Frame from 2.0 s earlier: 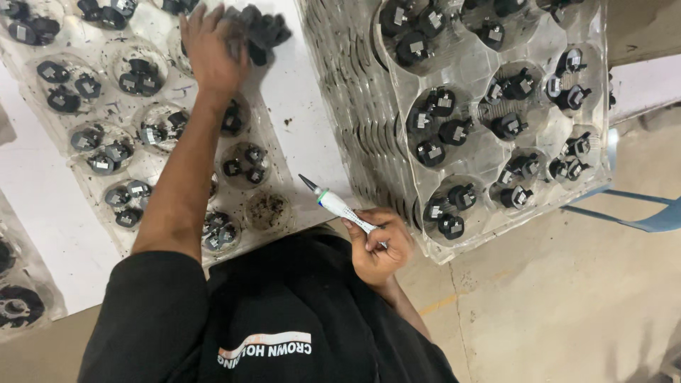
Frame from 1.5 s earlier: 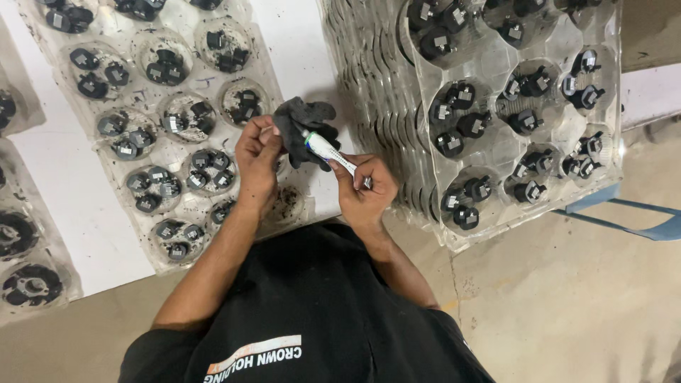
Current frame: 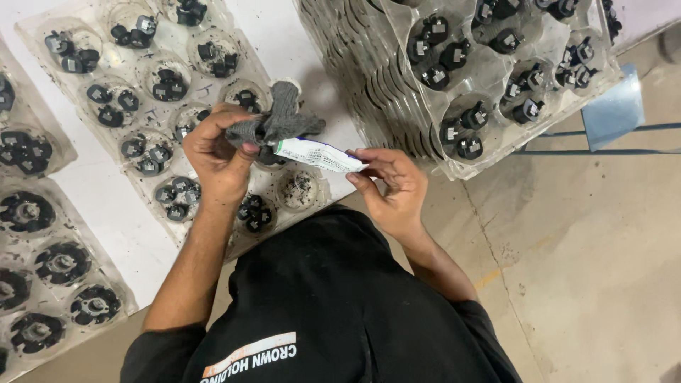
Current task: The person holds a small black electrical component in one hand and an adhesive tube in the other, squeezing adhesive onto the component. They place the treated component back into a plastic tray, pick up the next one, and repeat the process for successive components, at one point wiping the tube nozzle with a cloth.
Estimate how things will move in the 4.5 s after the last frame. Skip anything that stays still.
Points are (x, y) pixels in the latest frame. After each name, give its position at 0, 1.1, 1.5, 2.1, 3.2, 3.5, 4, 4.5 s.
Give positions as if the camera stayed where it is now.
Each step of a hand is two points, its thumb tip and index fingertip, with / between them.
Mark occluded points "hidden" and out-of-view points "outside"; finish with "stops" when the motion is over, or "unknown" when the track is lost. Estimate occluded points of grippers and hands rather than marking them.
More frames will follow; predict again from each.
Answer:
white and blue adhesive tube: (314, 155) (302, 162) (295, 165) (301, 164) (302, 169) (303, 168) (312, 163) (315, 161)
dark grey cloth glove: (277, 121) (282, 119) (284, 127) (289, 126) (289, 129) (290, 129) (295, 126) (301, 126)
left hand: (260, 143)/(254, 123) (270, 113)/(266, 110) (273, 118)/(269, 118) (280, 119)/(277, 117) (278, 120)/(276, 122) (279, 121)/(279, 124) (282, 118)/(283, 120) (287, 116)/(287, 117)
right hand: (354, 175)/(362, 151) (324, 192)/(315, 189) (316, 186)/(305, 188) (308, 194)/(306, 195) (311, 190)/(306, 196) (313, 187)/(302, 195) (327, 167)/(313, 186) (320, 187)/(318, 188)

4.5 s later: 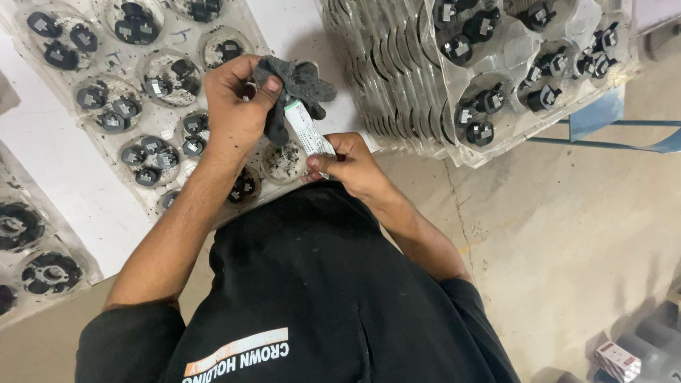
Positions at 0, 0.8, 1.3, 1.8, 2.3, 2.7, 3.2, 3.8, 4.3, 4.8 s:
white and blue adhesive tube: (306, 131) (306, 134) (305, 128) (314, 126) (314, 118) (311, 120) (321, 145) (341, 117) (351, 118) (351, 116)
dark grey cloth glove: (295, 89) (293, 87) (296, 74) (300, 70) (301, 63) (300, 66) (311, 88) (312, 71) (323, 83) (326, 80)
left hand: (280, 77)/(280, 78) (275, 71)/(276, 79) (280, 58)/(281, 63) (279, 50)/(277, 65) (289, 40)/(289, 48) (285, 40)/(285, 57) (295, 64)/(295, 79) (298, 63)/(294, 62) (309, 84)/(301, 81) (309, 70)/(307, 67)
right hand: (310, 160)/(308, 161) (324, 159)/(312, 160) (324, 156)/(321, 138) (330, 191)/(335, 177) (335, 163)/(332, 161) (332, 173)/(326, 160) (326, 212)/(316, 182) (347, 151)/(354, 111) (355, 130)/(372, 110) (370, 116)/(360, 118)

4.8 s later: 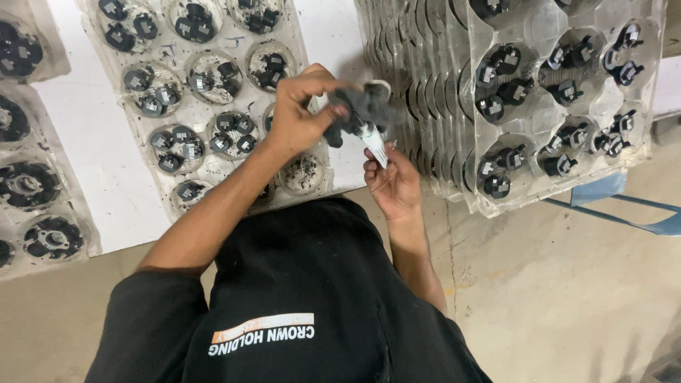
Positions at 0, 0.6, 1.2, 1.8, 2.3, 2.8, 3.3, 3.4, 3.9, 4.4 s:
white and blue adhesive tube: (373, 144) (352, 145) (343, 153) (341, 186) (297, 222) (274, 219) (271, 219) (271, 220) (290, 206) (264, 236)
dark grey cloth glove: (362, 109) (349, 61) stops
small black electrical component: (230, 86) (230, 80) (230, 74) (221, 133) (195, 208) (181, 221) (176, 215) (176, 214) (173, 185) (159, 199)
left hand: (348, 96)/(347, 93) (243, 92)/(232, 45) (233, 90)/(249, 75) (227, 142)/(227, 109) (212, 222)/(215, 178) (182, 229)/(218, 193) (170, 221)/(215, 192) (167, 222)/(214, 193) (196, 198)/(185, 163) (191, 206)/(164, 170)
right hand: (391, 147)/(382, 147) (374, 152)/(360, 145) (364, 159)/(349, 150) (344, 201)/(361, 176) (308, 239)/(330, 219) (287, 234)/(304, 220) (283, 233)/(299, 223) (282, 232)/(297, 222) (302, 221)/(321, 202) (271, 251)/(295, 243)

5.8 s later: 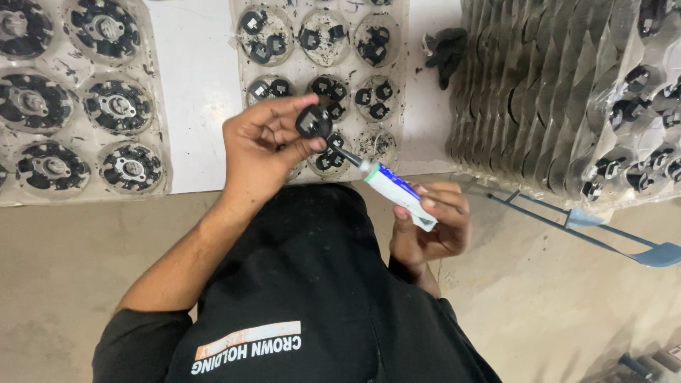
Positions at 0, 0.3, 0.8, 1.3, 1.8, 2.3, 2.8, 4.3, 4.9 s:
white and blue adhesive tube: (394, 189) (449, 187) (454, 193) (455, 178) (419, 137) (404, 168) (394, 185) (401, 183) (422, 172)
small black electrical component: (314, 122) (309, 49) (328, 55) stops
small black electrical component: (336, 33) (336, 33) (336, 33) (335, 30) (309, 58) (333, 122) (333, 137) (353, 154) (340, 114)
left hand: (317, 132)/(310, 95) (315, 62)/(311, 32) (320, 56)/(333, 49) (338, 39)/(333, 22) (294, 35)/(307, 34) (343, 137)/(332, 90) (330, 147)/(327, 108) (342, 162)/(353, 134) (335, 124)/(334, 95)
right hand: (402, 204)/(428, 204) (458, 207)/(485, 206) (459, 208)/(482, 211) (466, 192)/(483, 187) (432, 155)/(442, 142) (407, 178)/(438, 179) (396, 194)/(426, 203) (406, 190)/(429, 205) (425, 185)/(452, 194)

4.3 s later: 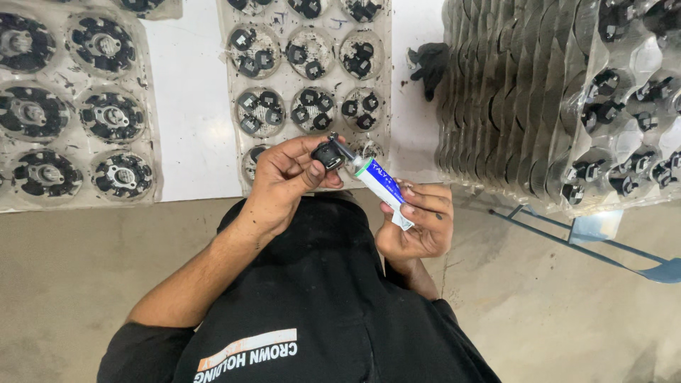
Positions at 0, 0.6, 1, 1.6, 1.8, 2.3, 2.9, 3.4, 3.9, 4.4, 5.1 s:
white and blue adhesive tube: (380, 185) (400, 174) (439, 176) (445, 169) (437, 170) (443, 156) (404, 180) (383, 184) (365, 184) (362, 183) (378, 182)
small black electrical component: (328, 155) (319, 120) (315, 50) (320, 45) stops
small black electrical component: outside outside outside outside outside (327, 18) (348, 123) (318, 131) (310, 133) (305, 131) (323, 145)
left hand: (321, 165)/(334, 140) (319, 132)/(317, 105) (322, 59)/(305, 46) outside outside (324, 29)/(327, 5) (349, 143)/(349, 105) (318, 148)/(319, 108) (314, 153)/(315, 108) (311, 152)/(310, 106) (322, 156)/(330, 127)
right hand: (386, 193)/(407, 207) (403, 188)/(430, 196) (443, 190)/(466, 197) (449, 183)/(473, 183) (446, 186)/(467, 183) (460, 168)/(466, 155) (410, 189)/(440, 196) (389, 199)/(416, 207) (377, 189)/(394, 209) (373, 188)/(390, 209) (382, 190)/(409, 206)

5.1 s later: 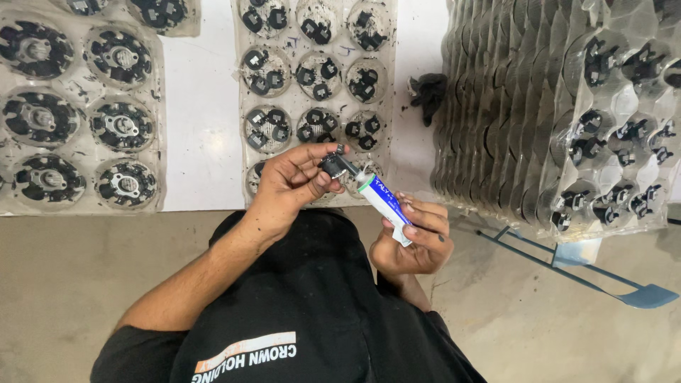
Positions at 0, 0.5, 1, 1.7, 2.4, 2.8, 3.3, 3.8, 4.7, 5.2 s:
white and blue adhesive tube: (383, 202) (379, 196) (408, 183) (445, 179) (443, 165) (412, 174) (379, 207) (366, 212) (371, 206) (378, 202)
small black electrical component: (333, 165) (332, 162) (325, 107) (328, 15) (333, 13) (333, 13) hidden hidden hidden hidden
small black electrical component: (310, 28) (310, 28) (310, 28) (311, 20) (312, 12) (330, 101) (319, 150) (316, 161) (325, 162) (332, 168)
left hand: (330, 175)/(338, 147) (323, 170)/(336, 150) (325, 123)/(320, 93) (339, 20)/(316, 5) (318, 20)/(311, 10) (339, 118)/(331, 83) (319, 168)/(319, 127) (318, 180)/(319, 138) (326, 177)/(328, 143) (326, 180)/(334, 155)
right hand: (386, 210)/(412, 227) (386, 204)/(406, 222) (411, 195)/(437, 206) (446, 193)/(470, 197) (457, 179)/(469, 173) (414, 186)/(443, 186) (381, 213)/(410, 230) (370, 216)/(392, 237) (379, 209)/(402, 231) (381, 206)/(407, 228)

